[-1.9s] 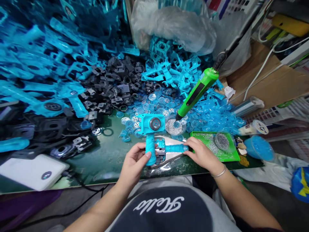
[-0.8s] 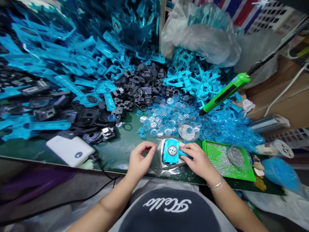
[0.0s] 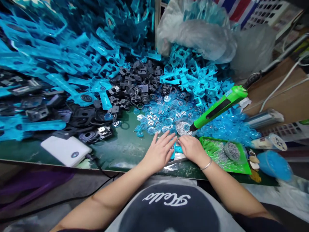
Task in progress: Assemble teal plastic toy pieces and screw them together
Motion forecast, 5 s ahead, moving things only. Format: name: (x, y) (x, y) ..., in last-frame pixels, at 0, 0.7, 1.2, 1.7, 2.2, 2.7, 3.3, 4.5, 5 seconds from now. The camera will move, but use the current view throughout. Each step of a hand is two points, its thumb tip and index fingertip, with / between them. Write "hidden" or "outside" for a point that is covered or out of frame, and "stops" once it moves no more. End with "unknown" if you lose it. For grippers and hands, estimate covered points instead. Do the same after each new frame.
green electric screwdriver: (219, 108) (219, 108) (219, 108) (219, 108) (219, 108) (219, 108) (219, 108) (219, 102) (225, 135)
left hand: (172, 149)/(179, 139) (180, 127)/(181, 127) (180, 124)/(182, 126) (182, 125)/(183, 126) (181, 152)/(180, 151) (180, 127)/(181, 128) (171, 124)/(171, 125) (172, 157)/(170, 138) (172, 155)/(170, 139)
right hand: (180, 141)/(180, 145) (186, 129)/(185, 130) (193, 132)/(191, 133) (191, 150)/(190, 154) (190, 131)/(189, 132) (191, 129)/(188, 130) (181, 151)/(177, 152) (219, 117)/(199, 110) (221, 150)/(199, 143)

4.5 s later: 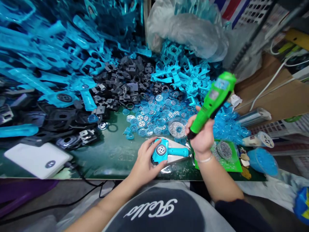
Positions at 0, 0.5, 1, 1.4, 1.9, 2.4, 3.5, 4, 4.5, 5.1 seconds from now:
green electric screwdriver: (211, 103) (218, 139) (200, 136) (216, 141) (189, 148) (168, 114) (224, 92) stops
left hand: (165, 160)/(162, 140) (164, 158)/(162, 141) (164, 159)/(162, 141) (161, 157)/(162, 141) (161, 158)/(162, 140) (161, 157)/(162, 141) (169, 185)/(175, 132) unknown
right hand: (211, 118)/(191, 110) (213, 154)/(191, 146) (204, 153)/(179, 147) (212, 160)/(176, 154) (197, 166)/(166, 162) (170, 127)/(153, 131) (196, 176)/(188, 135) (217, 106)/(208, 110) (216, 92)/(216, 87) (170, 122)/(167, 116)

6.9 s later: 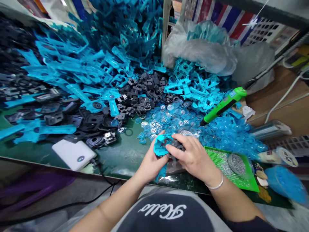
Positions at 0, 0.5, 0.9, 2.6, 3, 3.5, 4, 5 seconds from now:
green electric screwdriver: (224, 106) (224, 106) (224, 106) (224, 106) (224, 106) (256, 140) (255, 156) (256, 155)
teal toy shell with handle: (162, 151) (166, 150) (174, 148) (185, 143) (180, 163) (186, 164) (191, 167) (190, 167)
black plastic block: (174, 146) (179, 145) (184, 146) (186, 152) (174, 154) (180, 156) (189, 157) (188, 157)
left hand: (172, 153)/(166, 133) (161, 143)/(170, 141) (171, 140)/(174, 146) (178, 141)/(187, 135) (183, 155)/(178, 143) (187, 154)/(185, 149) (199, 158)/(193, 153) (198, 158)/(192, 153)
right hand: (178, 152)/(164, 148) (176, 154)/(184, 135) (182, 153)/(188, 146) (187, 157)/(187, 145) (202, 139)/(208, 127) (252, 152)/(235, 140) (248, 166)/(234, 157) (252, 165)/(236, 156)

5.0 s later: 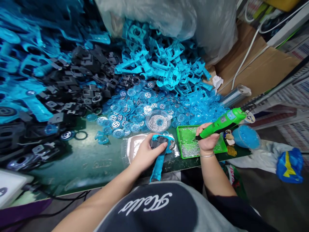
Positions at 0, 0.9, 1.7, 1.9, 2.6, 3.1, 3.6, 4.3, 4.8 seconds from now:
green electric screwdriver: (221, 124) (239, 139) (193, 134) hidden (160, 64) stops
teal toy shell with handle: (161, 153) (161, 154) (159, 155) (160, 154) (153, 153) (146, 152) (153, 132) (124, 148) (147, 130)
black plastic block: (157, 143) (159, 142) (158, 140) (157, 141) (149, 142) (142, 143) (153, 139) (106, 144) (142, 121)
right hand: (217, 134)/(204, 129) (259, 163)/(207, 135) (217, 154)/(175, 137) (194, 162)/(171, 137) (235, 121)/(233, 122) (246, 130)/(248, 133) (150, 146)/(159, 144) (117, 170)/(122, 135) (175, 117)/(178, 116)

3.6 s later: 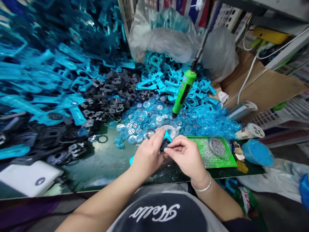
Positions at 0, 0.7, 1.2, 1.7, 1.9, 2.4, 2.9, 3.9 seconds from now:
teal toy shell with handle: (164, 139) (142, 149) (159, 137) (151, 144) (145, 141) (145, 157) (144, 152) (144, 141)
black plastic block: (164, 146) (129, 145) (155, 129) (146, 132) (140, 130) hidden hidden hidden
clear blue emblem disc: hidden hidden hidden hidden (181, 140) (156, 150) (152, 146) (145, 144)
right hand: (163, 150)/(170, 149) (136, 168)/(142, 139) (183, 128)/(185, 127) (191, 127)/(191, 127) (181, 139)/(180, 135) (155, 147)/(157, 141) (150, 146)/(151, 140) (149, 146)/(146, 136)

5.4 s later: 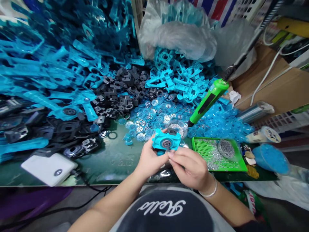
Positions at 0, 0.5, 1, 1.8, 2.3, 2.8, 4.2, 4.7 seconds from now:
teal toy shell with handle: (165, 143) (166, 147) (166, 146) (120, 174) (118, 166) (131, 150) (139, 152) (145, 152)
black plastic block: hidden hidden hidden (112, 170) (107, 164) (124, 145) (130, 146) (138, 146)
left hand: (176, 152)/(167, 131) (177, 159)/(168, 131) (171, 161)/(169, 141) (100, 173)/(123, 160) (109, 162)/(115, 159) (125, 142)/(128, 140) (129, 143)/(133, 141) (137, 143)/(138, 141)
right hand: (174, 159)/(168, 157) (181, 158)/(182, 154) (166, 151)/(179, 146) (124, 123)/(124, 119) (130, 122)/(130, 123) (151, 123)/(145, 116) (199, 132)/(195, 135) (181, 120)/(176, 111)

